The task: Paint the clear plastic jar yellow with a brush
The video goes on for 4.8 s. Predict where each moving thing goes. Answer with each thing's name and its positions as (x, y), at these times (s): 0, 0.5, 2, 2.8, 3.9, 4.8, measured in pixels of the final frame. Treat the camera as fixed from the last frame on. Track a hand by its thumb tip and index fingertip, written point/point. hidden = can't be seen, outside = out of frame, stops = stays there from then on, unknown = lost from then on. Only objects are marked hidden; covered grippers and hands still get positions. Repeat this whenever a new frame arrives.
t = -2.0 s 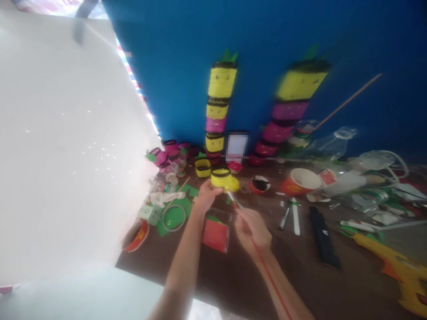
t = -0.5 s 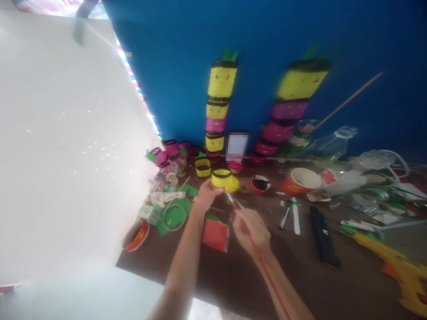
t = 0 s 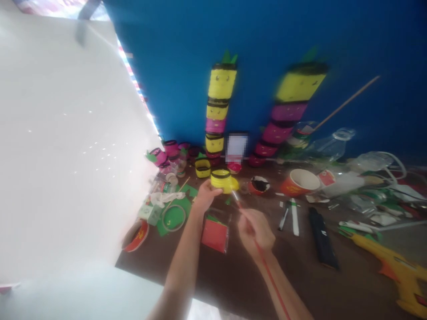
long red paintbrush: (257, 244) (281, 241) (277, 172) (261, 238) stops
right hand: (243, 217)/(240, 212) (254, 206)/(251, 201) (247, 179)/(247, 183) (240, 213)/(234, 207) (235, 211)/(229, 205) (238, 212)/(233, 208)

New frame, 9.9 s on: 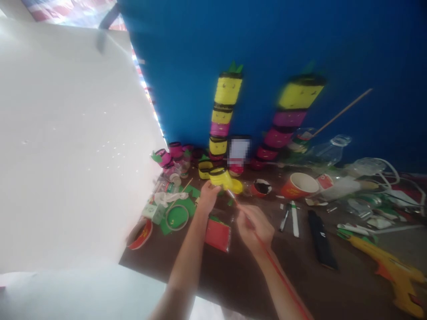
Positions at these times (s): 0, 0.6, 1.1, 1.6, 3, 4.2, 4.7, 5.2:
long red paintbrush: (260, 237) (260, 238) (261, 238) (261, 239) (259, 238) (253, 242) (252, 241) (249, 240)

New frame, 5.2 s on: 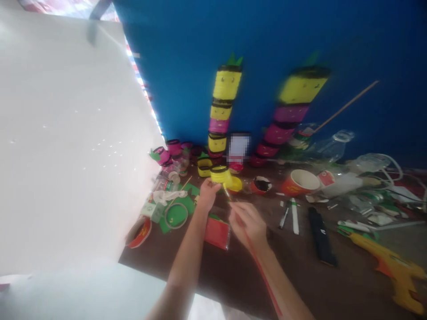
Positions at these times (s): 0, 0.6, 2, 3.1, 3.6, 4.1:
right hand: (235, 211)/(229, 204) (238, 210)/(232, 206) (231, 212)/(228, 202) (240, 215)/(235, 210) stops

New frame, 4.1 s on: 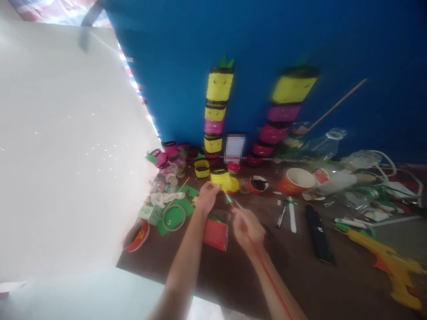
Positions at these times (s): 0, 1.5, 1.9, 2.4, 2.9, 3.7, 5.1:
partly yellow-painted plastic jar with black rim: (220, 184) (223, 185) (223, 185) (224, 186) (217, 183) (217, 191) (231, 203)
long red paintbrush: (252, 243) (251, 243) (254, 245) (251, 245) (256, 246) (264, 223) (279, 236)
left hand: (220, 186)/(217, 183) (224, 189)/(217, 184) (223, 190)/(217, 184) (223, 191)/(217, 185) (215, 184)/(210, 183) (207, 184)/(220, 186) (219, 203)/(230, 195)
right hand: (238, 216)/(233, 211) (239, 217)/(234, 210) (240, 218)/(234, 213) (239, 218)/(234, 213) (243, 219)/(237, 215) (259, 214)/(254, 209) (258, 217)/(274, 206)

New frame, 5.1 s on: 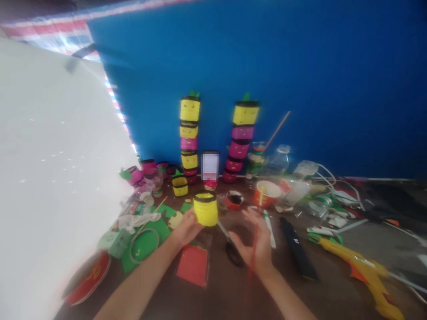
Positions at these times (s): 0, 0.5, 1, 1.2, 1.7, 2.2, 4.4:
partly yellow-painted plastic jar with black rim: (206, 216) (209, 215) (209, 212) (214, 216) (209, 219) (204, 217) (235, 233)
long red paintbrush: (254, 246) (251, 245) (253, 250) (253, 255) (251, 255) (253, 254) (280, 247)
left hand: (193, 216)/(206, 208) (197, 215)/(211, 207) (203, 215)/(207, 210) (204, 219)/(210, 212) (194, 210)/(212, 217) (189, 212)/(205, 213) (221, 240)/(222, 222)
right hand: (232, 228)/(245, 212) (226, 232)/(241, 213) (232, 229)/(247, 212) (231, 233)/(248, 214) (227, 233)/(242, 215) (228, 235)/(243, 217) (257, 228)/(242, 213)

